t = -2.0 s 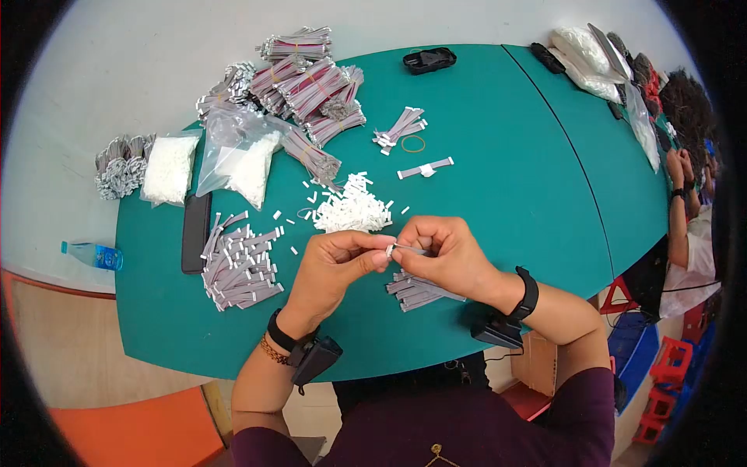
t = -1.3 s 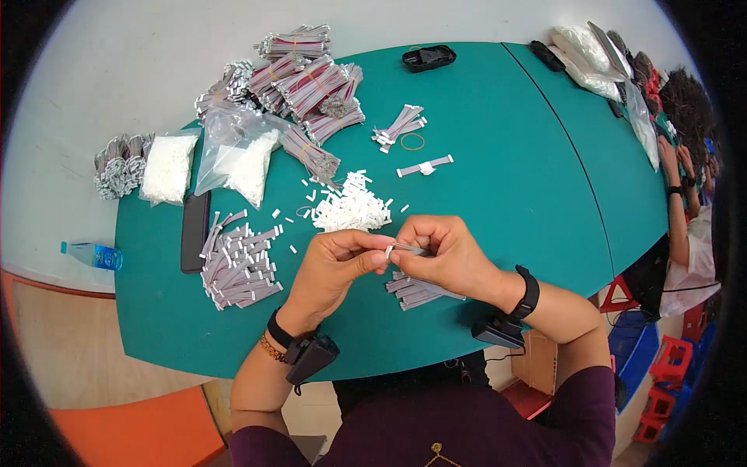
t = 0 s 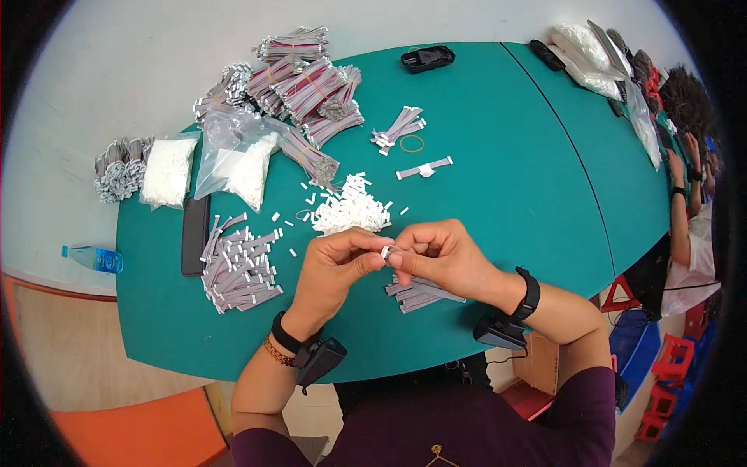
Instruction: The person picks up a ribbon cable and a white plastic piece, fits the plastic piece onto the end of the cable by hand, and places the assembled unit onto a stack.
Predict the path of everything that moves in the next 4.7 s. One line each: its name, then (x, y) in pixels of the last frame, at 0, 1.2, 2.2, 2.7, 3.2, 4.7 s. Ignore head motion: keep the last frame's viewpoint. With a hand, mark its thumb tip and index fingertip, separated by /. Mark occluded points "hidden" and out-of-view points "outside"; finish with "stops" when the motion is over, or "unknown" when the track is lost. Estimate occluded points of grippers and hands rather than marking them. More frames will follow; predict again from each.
left hand: (382, 259)/(387, 242) (381, 249)/(380, 244) (380, 248)/(381, 242) (381, 247)/(382, 243) (380, 245)/(384, 244) (381, 249)/(379, 260)
right hand: (394, 258)/(396, 268) (394, 247)/(393, 258) (392, 248)/(393, 251) (392, 250)/(392, 251) (395, 242)/(397, 246) (395, 256)/(400, 260)

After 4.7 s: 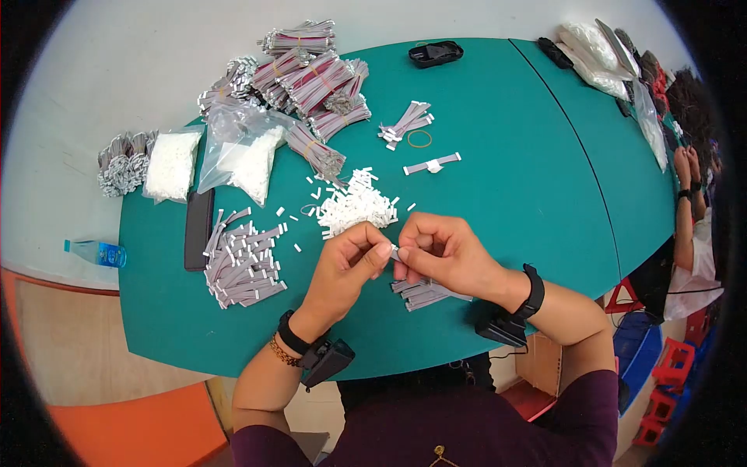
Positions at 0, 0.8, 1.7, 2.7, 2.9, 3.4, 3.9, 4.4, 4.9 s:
grey ribbon cable: (400, 255) (402, 257) (401, 258) (402, 256) (402, 257) (399, 256) (400, 258) (412, 265) (411, 260)

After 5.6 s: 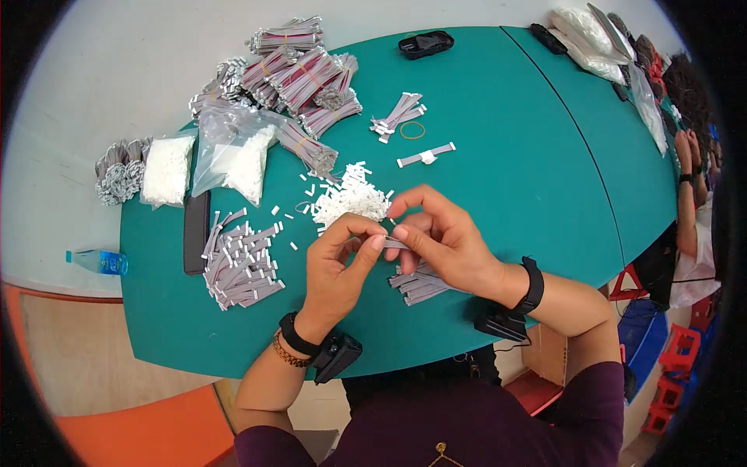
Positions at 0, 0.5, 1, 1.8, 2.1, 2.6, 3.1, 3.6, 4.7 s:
right hand: (400, 232)/(396, 231) (395, 243)/(397, 242) (397, 241)/(399, 238) (397, 248)/(399, 248) (397, 249)/(403, 250) (396, 249)/(402, 248) (393, 232)/(397, 234) (396, 234)/(399, 243) (394, 236)/(399, 240)

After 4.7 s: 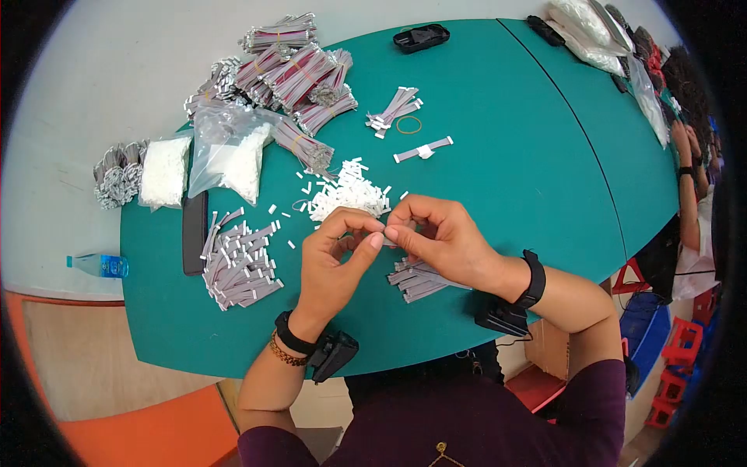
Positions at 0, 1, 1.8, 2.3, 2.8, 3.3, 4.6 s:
left hand: (379, 237)/(378, 228) (378, 237)/(378, 233) (374, 231)/(378, 239) (372, 231)/(375, 244) (371, 232)/(375, 246) (376, 235)/(377, 248) (384, 239)/(379, 253)
right hand: (391, 233)/(396, 237) (391, 241)/(400, 234) (394, 236)/(399, 231) (391, 245)/(395, 240) (392, 245)/(395, 240) (393, 246)/(401, 240) (393, 251)/(402, 247)

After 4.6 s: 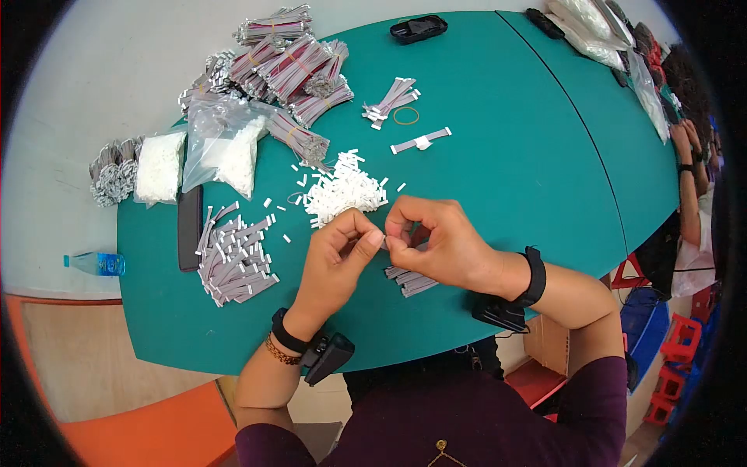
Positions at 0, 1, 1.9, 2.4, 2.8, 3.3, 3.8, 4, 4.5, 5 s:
grey ribbon cable: (386, 244) (380, 238) (374, 254) (380, 258) (389, 217) (391, 212) (224, 278) hidden hidden hidden
grey ribbon cable: hidden hidden hidden hidden hidden hidden (440, 285) (431, 276) (425, 243) (405, 240)
left hand: (380, 233)/(376, 246) (367, 226)/(363, 240) (370, 237)/(372, 241) (373, 243)/(369, 243) (358, 229)/(357, 230) (363, 248)/(361, 247) (209, 296)/(207, 289) (212, 277)/(204, 266) (397, 225)/(393, 225) (383, 223)/(380, 217)
right hand: (390, 245)/(400, 240) (384, 232)/(389, 238) (378, 261)/(392, 273) (384, 271)/(402, 280) (412, 205)/(415, 209) (419, 186)/(420, 193) (429, 287)/(437, 267) (421, 285)/(432, 271) (403, 222)/(408, 226) (393, 224)/(393, 231)

